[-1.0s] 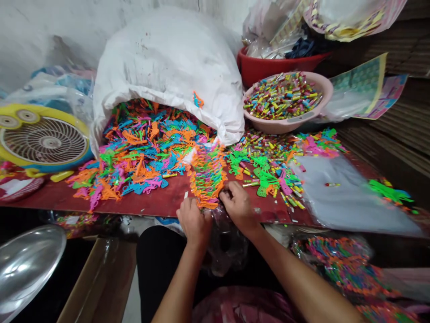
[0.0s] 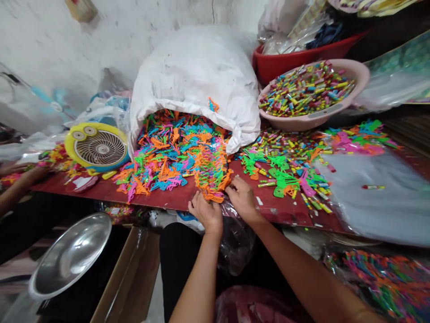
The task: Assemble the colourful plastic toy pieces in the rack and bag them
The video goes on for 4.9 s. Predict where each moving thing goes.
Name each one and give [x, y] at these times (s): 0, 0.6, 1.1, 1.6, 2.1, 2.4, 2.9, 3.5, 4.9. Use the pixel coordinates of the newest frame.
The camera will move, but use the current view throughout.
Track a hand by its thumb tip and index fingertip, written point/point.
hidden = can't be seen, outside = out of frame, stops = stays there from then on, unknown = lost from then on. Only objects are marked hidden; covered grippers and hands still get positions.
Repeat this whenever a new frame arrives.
black rack filled with colourful toy pieces: [212, 170] [211, 169] [211, 168] [214, 168] [213, 169] [213, 169] [213, 172] [213, 172] [222, 175]
clear plastic bag: [234, 240] [235, 241] [235, 241] [235, 242] [235, 241] [234, 239] [232, 242] [230, 242] [258, 247]
orange plastic toy gun: [225, 181] [229, 179] [232, 178] [230, 177] [234, 176] [234, 182] [234, 188] [231, 183] [244, 189]
left hand: [211, 200]/[207, 193] [211, 200]/[207, 192] [211, 199]/[207, 190] [212, 198]/[207, 190] [212, 198]/[207, 189] [212, 199]/[207, 190] [211, 201]/[209, 191] [212, 202]/[210, 191] [249, 219]/[246, 205]
right hand: [227, 186]/[229, 193] [228, 186]/[230, 192] [228, 184]/[229, 188] [226, 191]/[230, 182] [228, 182]/[233, 180] [227, 185]/[233, 186] [227, 187]/[231, 190] [228, 186]/[231, 189] [243, 187]/[235, 170]

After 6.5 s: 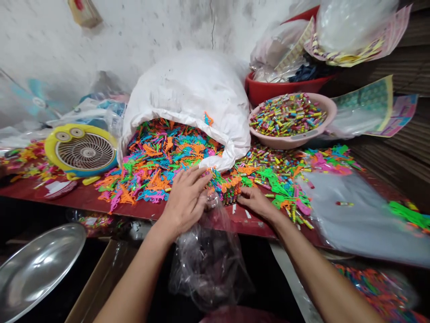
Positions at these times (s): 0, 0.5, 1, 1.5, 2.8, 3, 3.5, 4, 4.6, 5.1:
black rack filled with colourful toy pieces: [216, 187] [221, 186] [221, 184] [215, 190] [209, 189] [200, 198] [201, 196] [198, 190] [193, 193] [185, 190]
clear plastic bag: [208, 260] [217, 235] [220, 227] [217, 218] [206, 210] [193, 232] [208, 244] [201, 255] [218, 280] [196, 257]
left hand: [204, 192]/[214, 178] [215, 193]/[217, 187] [214, 194]/[220, 187] [200, 186]/[210, 182] [182, 194]/[195, 183] [157, 209]/[167, 204] [177, 213]/[170, 204] [181, 200]/[175, 191] [206, 225]/[187, 207] [186, 221]/[185, 213]
right hand: [236, 199]/[240, 203] [239, 196]/[240, 200] [238, 194]/[238, 197] [239, 208]/[235, 207] [235, 209]/[231, 207] [232, 210]/[230, 209] [230, 217]/[230, 213] [222, 228]/[217, 226] [213, 242]/[199, 224] [224, 215]/[214, 212]

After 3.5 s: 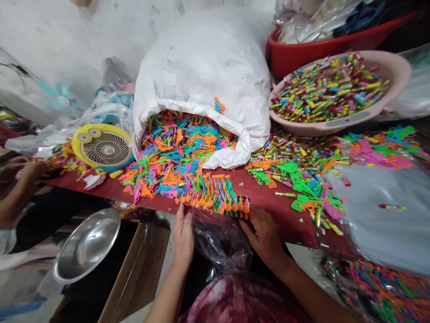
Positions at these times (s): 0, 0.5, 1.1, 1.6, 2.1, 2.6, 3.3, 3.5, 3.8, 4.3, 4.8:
black rack filled with colourful toy pieces: [212, 195] [210, 189] [204, 194] [197, 188] [206, 183] [208, 178] [209, 178] [209, 177] [209, 177] [232, 186] [239, 183]
clear plastic bag: [220, 244] [213, 255] [230, 282] [208, 257] [208, 257] [208, 257] [208, 257] [208, 257] [208, 257] [208, 269] [223, 245]
left hand: [189, 212]/[183, 201] [193, 199]/[187, 188] [218, 225]/[198, 206] [198, 219]/[198, 210] [203, 211]/[199, 203] [198, 207]/[197, 209] [198, 206]/[198, 206] [194, 207]/[196, 204] [198, 207]/[196, 205] [235, 232]/[238, 227] [217, 185]/[213, 166]
right hand: [243, 218]/[243, 215] [234, 228]/[229, 226] [225, 242]/[210, 227] [237, 216]/[226, 212] [233, 209]/[225, 206] [232, 210]/[224, 206] [233, 213]/[224, 211] [232, 214]/[224, 211] [232, 213]/[224, 211] [237, 226]/[240, 222] [253, 212]/[253, 213]

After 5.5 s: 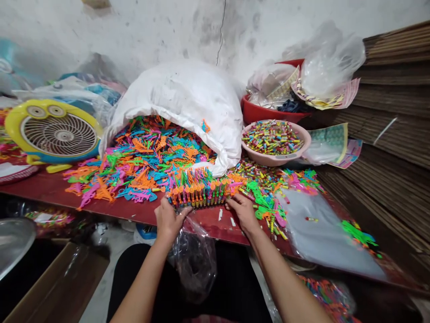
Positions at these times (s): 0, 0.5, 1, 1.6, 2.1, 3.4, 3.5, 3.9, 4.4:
clear plastic bag: [193, 256] [195, 259] [213, 262] [222, 256] [220, 254] [220, 257] stops
pink and orange plastic toy piece: [234, 188] [233, 193] [229, 199] [231, 196] [228, 202] hidden hidden hidden hidden
left hand: [189, 205]/[172, 196] [185, 209]/[174, 198] [219, 227]/[222, 216] [219, 224]/[221, 218] [219, 225]/[221, 215] [214, 223]/[216, 211] [214, 222]/[216, 213] [215, 220]/[216, 215] [214, 221]/[217, 216]
right hand: [227, 199]/[227, 203] [227, 201]/[228, 204] [222, 211]/[223, 216] [221, 208]/[222, 211] [224, 209]/[226, 216] [219, 206]/[219, 207] [219, 206]/[220, 207] [220, 206]/[220, 204] [218, 209]/[217, 206]

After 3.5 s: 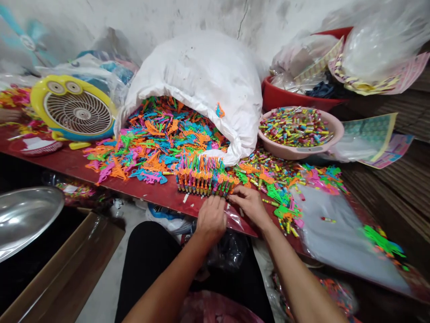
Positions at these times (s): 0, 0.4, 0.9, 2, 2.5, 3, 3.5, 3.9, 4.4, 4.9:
black rack filled with colourful toy pieces: [206, 178] [207, 175] [207, 176] [210, 173] [210, 174] [209, 174] [210, 174] [211, 174] [211, 173] [221, 180]
clear plastic bag: [230, 247] [229, 245] [227, 247] [228, 247] [223, 248] [222, 250] [224, 249] [226, 247] [227, 250] [211, 254]
left hand: [222, 211]/[225, 202] [224, 209]/[225, 205] [222, 209]/[226, 206] [223, 208]/[227, 204] [221, 212]/[227, 202] [224, 207]/[226, 204] [223, 209]/[227, 204] [224, 206]/[226, 204] [226, 213]/[230, 202] [219, 165]/[217, 157]
right hand: [229, 196]/[230, 197] [230, 196]/[230, 194] [228, 199]/[226, 196] [289, 159]/[286, 166] [235, 193]/[233, 191] [231, 191]/[228, 194] [228, 194]/[226, 196] [229, 195]/[229, 199] [230, 195]/[228, 194] unknown

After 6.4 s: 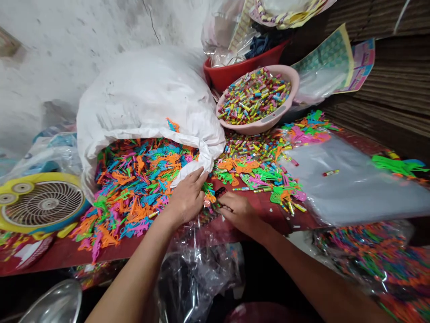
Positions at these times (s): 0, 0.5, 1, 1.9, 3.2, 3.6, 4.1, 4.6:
black rack filled with colourful toy pieces: [208, 203] [208, 203] [208, 203] [207, 201] [193, 201] stops
left hand: [200, 190]/[207, 174] [201, 192]/[208, 173] [201, 192]/[207, 173] [199, 191]/[203, 171] [191, 227]/[196, 200] [197, 224]/[198, 201] [195, 223]/[197, 201] [204, 217]/[201, 203]
right hand: [221, 206]/[224, 213] [221, 207]/[216, 192] [221, 200]/[216, 196] [218, 208]/[216, 212] [212, 214]/[213, 220] [215, 217]/[216, 223] [216, 216]/[216, 219] [217, 221]/[220, 227]

